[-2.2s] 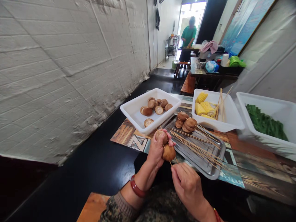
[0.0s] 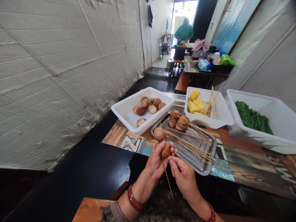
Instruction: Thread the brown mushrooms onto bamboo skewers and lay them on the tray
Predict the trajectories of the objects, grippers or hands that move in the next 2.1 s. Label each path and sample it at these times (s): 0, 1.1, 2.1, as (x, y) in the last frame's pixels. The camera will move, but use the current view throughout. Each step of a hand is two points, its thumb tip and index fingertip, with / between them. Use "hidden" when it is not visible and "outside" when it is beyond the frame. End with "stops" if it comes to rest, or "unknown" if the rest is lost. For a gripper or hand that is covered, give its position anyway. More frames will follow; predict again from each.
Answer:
double-stick skewer with two brown mushrooms: (164, 148) (162, 151) (164, 141)
left hand: (166, 142)/(167, 143) (161, 139)/(162, 138) (155, 127)/(165, 129)
right hand: (171, 161)/(165, 162) (169, 164)/(164, 162) (170, 168)/(164, 168)

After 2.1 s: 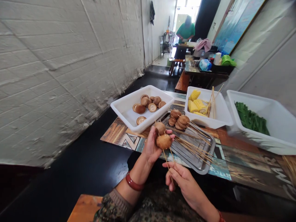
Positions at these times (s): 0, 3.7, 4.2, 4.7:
double-stick skewer with two brown mushrooms: (163, 140) (172, 131) stops
bunch of mushroom skewers: (182, 119) (186, 117) (182, 119) (191, 115)
right hand: (169, 166)/(163, 167) (199, 127)/(198, 124) (192, 131)/(191, 129) (202, 127)/(201, 129)

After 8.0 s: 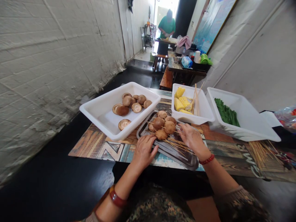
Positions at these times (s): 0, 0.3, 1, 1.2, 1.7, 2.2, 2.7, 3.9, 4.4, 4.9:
bunch of mushroom skewers: (167, 126) (167, 126) (174, 121) (173, 120) (178, 117) (180, 115) (181, 115) (184, 113) (185, 114) (184, 115)
left hand: (157, 145)/(158, 139) (157, 145)/(158, 139) (157, 145)/(158, 138) (157, 145)/(158, 138) (159, 141)/(160, 135) (183, 137)/(179, 128) (178, 132)/(176, 134) (180, 134)/(179, 134) (181, 142)/(181, 135) (180, 142)/(178, 135)
right hand: (180, 131)/(178, 126) (181, 131)/(178, 126) (181, 130)/(178, 126) (179, 129)/(178, 130) (184, 129)/(183, 131) (186, 126)/(183, 128) (184, 127)/(180, 127) (183, 128)/(181, 130) stops

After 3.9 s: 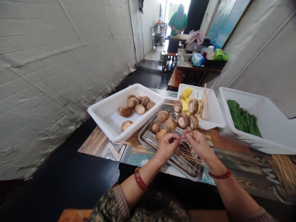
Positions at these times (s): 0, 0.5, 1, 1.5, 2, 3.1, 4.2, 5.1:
bunch of mushroom skewers: (188, 117) (190, 118) (188, 119) (188, 120) (185, 120) (182, 119) (177, 133) (187, 128)
left hand: (182, 141)/(181, 140) (183, 149)/(183, 141) (182, 148)/(180, 140) (180, 149)/(179, 140) (178, 145)/(177, 137) (180, 143)/(176, 131) (179, 139)/(180, 135) (183, 157)/(185, 147)
right hand: (185, 133)/(184, 135) (186, 135)/(186, 136) (185, 135)/(185, 137) (185, 137)/(184, 138) (183, 136)/(184, 138) (186, 134)/(184, 135) (193, 138)/(187, 132) (199, 140)/(195, 135)

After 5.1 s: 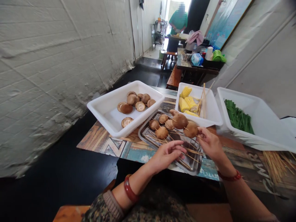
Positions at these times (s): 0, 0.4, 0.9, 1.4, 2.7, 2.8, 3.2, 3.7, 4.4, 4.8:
double-stick skewer with two brown mushrooms: (160, 131) (160, 131) (160, 131) (160, 131) (160, 131) (160, 131) (160, 131) (160, 131) (159, 140) (160, 137)
bunch of mushroom skewers: (186, 125) (177, 125) (172, 127) (174, 123) (167, 124) stops
left hand: (183, 151)/(184, 142) (156, 141)/(158, 137) (154, 146)/(156, 143) (152, 149)/(153, 147) (158, 142)/(159, 135) (157, 143)/(159, 135) (155, 142)/(157, 136) (152, 146)/(155, 142) (153, 147)/(155, 144) (155, 146)/(156, 139)
right hand: (197, 137)/(193, 132) (190, 134)/(187, 132) (182, 136)/(182, 131) (182, 132)/(184, 125) (177, 136)/(175, 127) (181, 135)/(179, 127) (172, 154)/(165, 147) (170, 147)/(168, 144) (171, 148)/(170, 150) (173, 149)/(170, 152)

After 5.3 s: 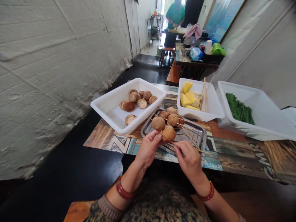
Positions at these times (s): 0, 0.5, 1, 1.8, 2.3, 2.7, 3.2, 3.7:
double-stick skewer with two brown mushrooms: (166, 132) (168, 133) (175, 127) (170, 128) (168, 129) (162, 133) (164, 138) (163, 140)
left hand: (164, 135)/(164, 134) (167, 135)/(165, 135) (165, 132)/(165, 128) (165, 132)/(165, 130) (165, 133)/(165, 129) (161, 132)/(163, 126) (157, 131)/(165, 127) (156, 127)/(163, 125)
right hand: (177, 146)/(173, 147) (178, 147)/(175, 148) (183, 141)/(181, 142) (176, 142)/(177, 144) (176, 141)/(174, 144) (173, 147)/(169, 148) (174, 147)/(172, 149) (173, 149)/(171, 154)

